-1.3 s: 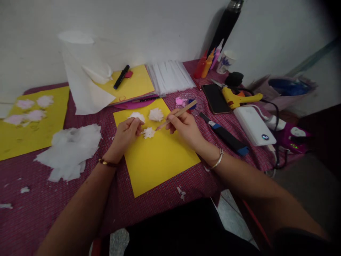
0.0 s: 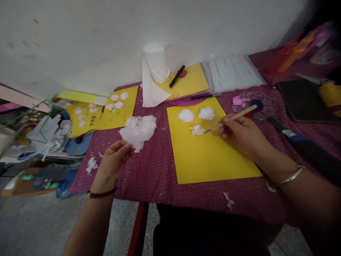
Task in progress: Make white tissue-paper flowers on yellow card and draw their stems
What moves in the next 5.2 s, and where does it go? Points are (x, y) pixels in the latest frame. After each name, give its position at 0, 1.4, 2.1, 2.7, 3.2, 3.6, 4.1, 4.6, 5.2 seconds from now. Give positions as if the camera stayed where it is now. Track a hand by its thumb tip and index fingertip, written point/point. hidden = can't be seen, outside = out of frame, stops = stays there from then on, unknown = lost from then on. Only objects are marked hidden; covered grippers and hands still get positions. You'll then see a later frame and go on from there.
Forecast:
pointed wooden stick: (232, 119) (232, 132) (238, 128) (246, 117) (242, 113) (236, 115) (233, 116) (230, 119) (215, 126)
small white tissue square: hidden (194, 131) (202, 132) (230, 119) (218, 122) (205, 126) (202, 127) (202, 128) (198, 130)
left hand: (132, 145)/(128, 147) (194, 131)/(195, 134) (199, 137)/(200, 133) (221, 124)/(229, 117) (200, 139)/(204, 130) (196, 128)/(195, 131) (197, 133)/(199, 128) (199, 128)/(197, 130) (199, 124)/(193, 131)
right hand: (221, 119)/(222, 121) (218, 132)/(210, 131) (224, 125)/(214, 129) (236, 112)/(234, 115) (232, 111)/(233, 115) (224, 115)/(224, 119) (220, 116)/(218, 120) (216, 120)/(217, 124) (204, 129)/(203, 134)

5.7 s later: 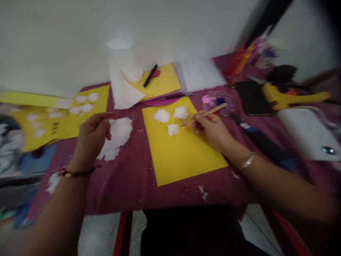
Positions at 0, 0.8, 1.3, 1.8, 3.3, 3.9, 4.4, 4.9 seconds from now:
pointed wooden stick: (204, 115) (200, 117) (198, 118) (198, 120) (195, 129) (194, 128) (193, 132) (191, 138)
small white tissue square: hidden hidden hidden (142, 153) (153, 152) (165, 144) (164, 145) (162, 142)
left hand: (110, 123)/(115, 117) (104, 154)/(105, 154) (110, 139)/(109, 141) (141, 144)/(141, 138) (150, 150)/(151, 153) (171, 148)/(165, 148) (158, 134)/(162, 139) (166, 145)/(166, 135)
right hand: (194, 115)/(194, 118) (189, 121)/(189, 123) (188, 121)/(188, 123) (188, 121)/(188, 124) (185, 132)/(182, 133) (186, 130)/(182, 132) (180, 138)/(177, 139) (179, 143)/(174, 145)

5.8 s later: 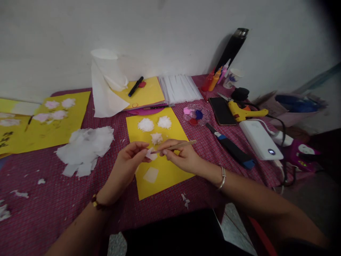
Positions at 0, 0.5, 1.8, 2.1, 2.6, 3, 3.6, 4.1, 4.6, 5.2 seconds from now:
pointed wooden stick: (174, 147) (176, 146) (177, 147) (179, 144) (204, 119) (187, 124) (183, 125) (176, 129) (176, 131) (179, 132)
small white tissue square: (151, 154) (148, 151) (150, 150) (152, 150) (175, 125) (169, 134) (165, 136) (160, 137) (159, 137) hidden
left hand: (149, 151)/(148, 146) (147, 152)/(145, 145) (149, 152)/(145, 148) (151, 154)/(148, 151) (175, 126)/(170, 123) (159, 140)/(164, 131) (158, 138)/(156, 142) (156, 137)/(156, 139) (156, 134)/(157, 134) (134, 171)/(132, 167)
right hand: (164, 151)/(157, 152) (165, 150)/(159, 151) (161, 152)/(159, 149) (164, 147)/(160, 149) (192, 120)/(188, 118) (177, 124)/(177, 127) (172, 128)/(173, 130) (168, 134)/(166, 138) (168, 133)/(167, 136) (169, 135)/(169, 137)

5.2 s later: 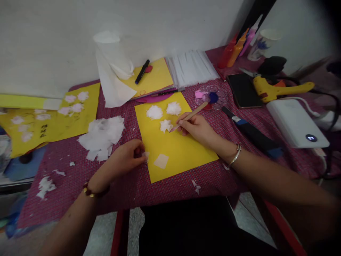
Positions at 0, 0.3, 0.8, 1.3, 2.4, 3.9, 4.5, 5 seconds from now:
pointed wooden stick: (189, 117) (189, 121) (186, 128) (185, 130) (182, 136) (185, 122) (189, 116) (188, 119)
small white tissue square: (145, 156) (144, 156) (145, 158) (144, 157) (154, 139) (159, 134) (169, 126) (167, 125)
left hand: (145, 157)/(143, 154) (149, 146)/(145, 147) (145, 155)/(142, 153) (147, 151)/(143, 153) (156, 141)/(155, 138) (159, 135)/(157, 138) (162, 130)/(158, 132) (161, 128)/(159, 131)
right hand: (178, 121)/(179, 124) (176, 126)/(175, 127) (173, 132)/(171, 132) (173, 134)/(170, 133) (169, 139)/(164, 140) (175, 126)/(173, 125) (179, 116)/(179, 121) (178, 120)/(175, 126)

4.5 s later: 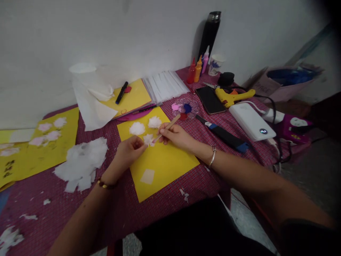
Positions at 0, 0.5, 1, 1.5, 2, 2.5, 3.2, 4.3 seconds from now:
pointed wooden stick: (167, 129) (166, 132) (161, 137) (158, 143) (162, 135) (160, 137) (161, 135) (165, 130)
small white tissue square: (148, 176) (148, 176) (148, 176) (148, 176) (148, 176) (148, 176) (148, 176) (138, 161)
left hand: (146, 145)/(142, 148) (144, 144)/(143, 147) (145, 139)/(144, 141) (145, 139)/(144, 142) (139, 146)/(139, 148) (143, 176)/(144, 177) (144, 173)/(143, 173) (138, 161)/(137, 159)
right hand: (158, 130)/(159, 135) (157, 135)/(156, 140) (154, 140)/(152, 144) (153, 143)/(151, 146) (154, 139)/(154, 146) (154, 140)/(150, 143) (154, 137)/(150, 141) (157, 132)/(155, 134)

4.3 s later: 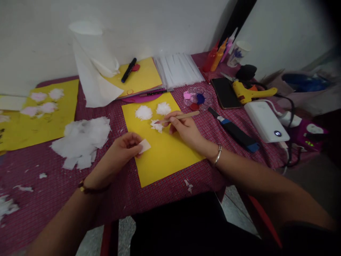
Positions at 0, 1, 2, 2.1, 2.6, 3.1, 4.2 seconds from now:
pointed wooden stick: (177, 118) (171, 133) (196, 100) (182, 108) (175, 118) (172, 122) (175, 118)
small white tissue square: (144, 146) (147, 135) (164, 113) (168, 114) (160, 130) (156, 127) hidden
left hand: (145, 147)/(142, 145) (146, 134)/(148, 135) (163, 112)/(165, 115) (166, 124)/(167, 119) (150, 128)/(160, 127) (154, 124)/(155, 126) (142, 148)/(146, 139)
right hand: (169, 118)/(165, 121) (162, 136)/(153, 136) (181, 101)/(183, 104) (174, 105)/(177, 111) (168, 119)/(171, 120) (162, 124)/(164, 127) (169, 118)/(171, 120)

